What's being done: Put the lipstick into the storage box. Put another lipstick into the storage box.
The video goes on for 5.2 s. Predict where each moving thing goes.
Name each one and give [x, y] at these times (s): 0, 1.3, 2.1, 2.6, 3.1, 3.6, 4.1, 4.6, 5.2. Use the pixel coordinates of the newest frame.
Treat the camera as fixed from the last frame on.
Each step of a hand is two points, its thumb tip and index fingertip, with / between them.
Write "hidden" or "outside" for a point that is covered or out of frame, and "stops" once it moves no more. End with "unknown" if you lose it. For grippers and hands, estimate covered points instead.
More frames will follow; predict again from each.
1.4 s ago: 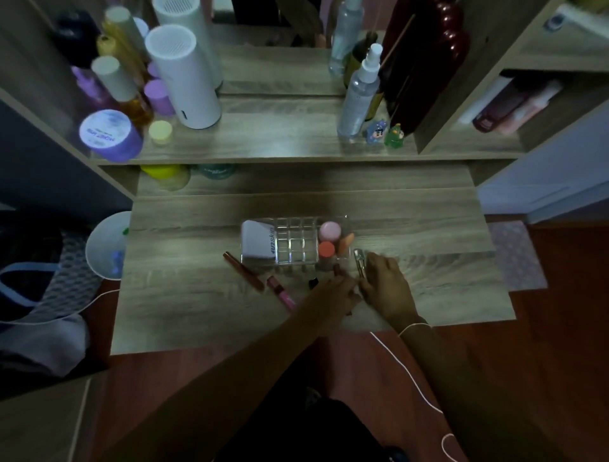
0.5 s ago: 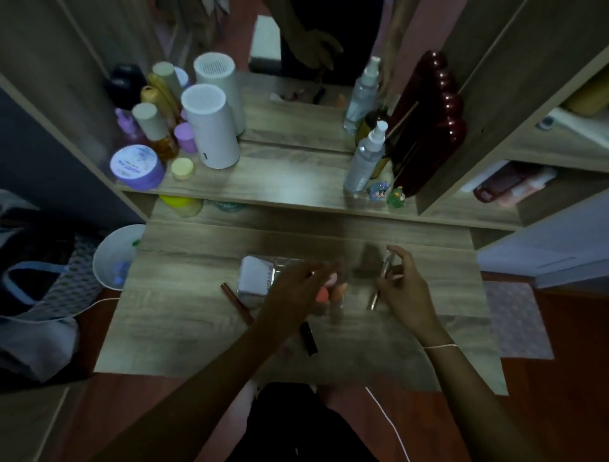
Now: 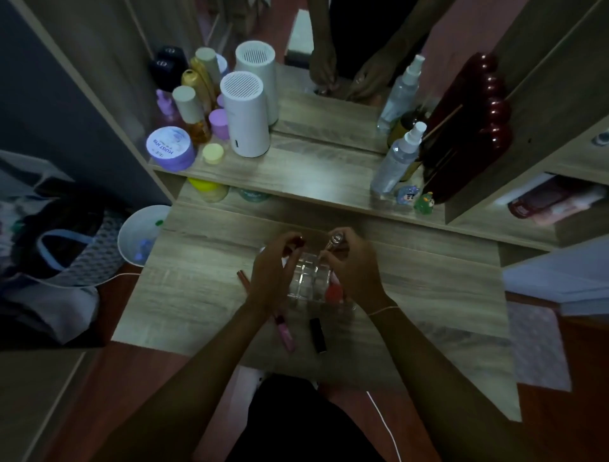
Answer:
silver lipstick tube: [335, 244] [312, 256] stops
long brown lipstick tube: [245, 281] [245, 281] [245, 281] [225, 279] [251, 247] [289, 262] [294, 265] stops
black lipstick: [318, 334] [318, 334] [309, 332] [300, 322] [323, 280] [325, 261] stops
left hand: [298, 249]/[299, 235] [281, 259]/[273, 238] [246, 284]/[229, 266] [231, 282]/[225, 272] [253, 235]/[250, 230] [294, 265]/[298, 258] [297, 270]/[301, 259] [296, 271]/[299, 256] [248, 262]/[248, 250]
right hand: [324, 254]/[328, 237] [315, 265]/[319, 241] [310, 332]/[317, 316] [300, 328]/[302, 315] [322, 282]/[323, 265] [329, 272]/[329, 261] [326, 272]/[322, 259] [327, 270]/[325, 252] [311, 283]/[312, 284]

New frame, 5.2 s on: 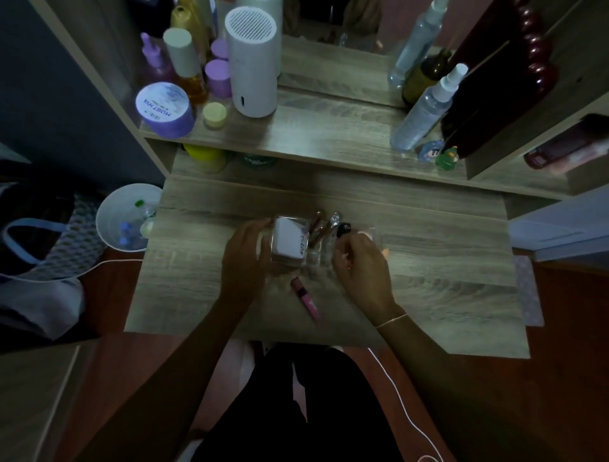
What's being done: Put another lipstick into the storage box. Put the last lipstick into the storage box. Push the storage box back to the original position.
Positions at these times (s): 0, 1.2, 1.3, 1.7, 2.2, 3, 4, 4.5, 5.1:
clear acrylic storage box: [322, 247] [322, 247] [322, 247] [322, 247] [322, 247] [322, 247] [322, 247] [327, 248] [359, 245]
pink lipstick tube: [306, 299] [345, 250] [344, 247] [337, 243] [336, 242] [332, 240] stops
left hand: [267, 235]/[265, 222] [273, 277]/[265, 243] [273, 275]/[265, 241] [272, 277]/[264, 245] [271, 276]/[263, 245] [272, 276]/[263, 246] [279, 274]/[265, 245] [289, 284]/[269, 246] [325, 279]/[309, 243]
right hand: [337, 250]/[339, 252] [336, 250]/[346, 243] [333, 246]/[342, 240] [327, 246]/[334, 237] [328, 245]/[338, 231] [347, 234]/[349, 219] [388, 265]/[400, 248] [347, 284]/[375, 256] [384, 284]/[412, 258]

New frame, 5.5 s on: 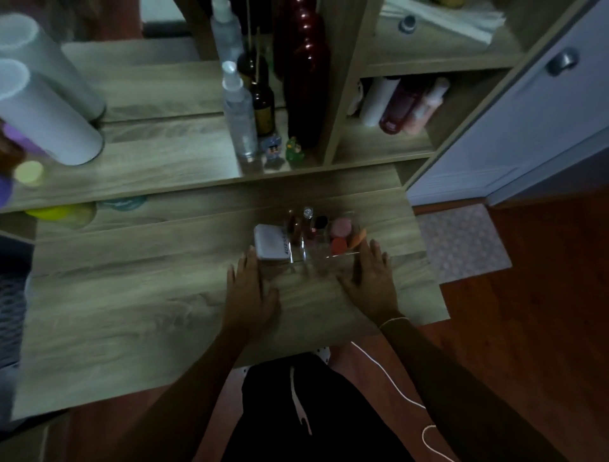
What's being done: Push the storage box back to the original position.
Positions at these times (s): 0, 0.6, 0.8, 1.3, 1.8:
clear acrylic storage box: [307, 239] [337, 216] stops
left hand: [275, 283]/[254, 249] [311, 254]/[292, 225] [310, 253]/[293, 224] [302, 264]/[285, 244] [304, 273]/[287, 246]
right hand: [338, 272]/[360, 239] [366, 246]/[383, 213] [366, 247]/[383, 212] [378, 259]/[389, 237] [381, 283]/[393, 263]

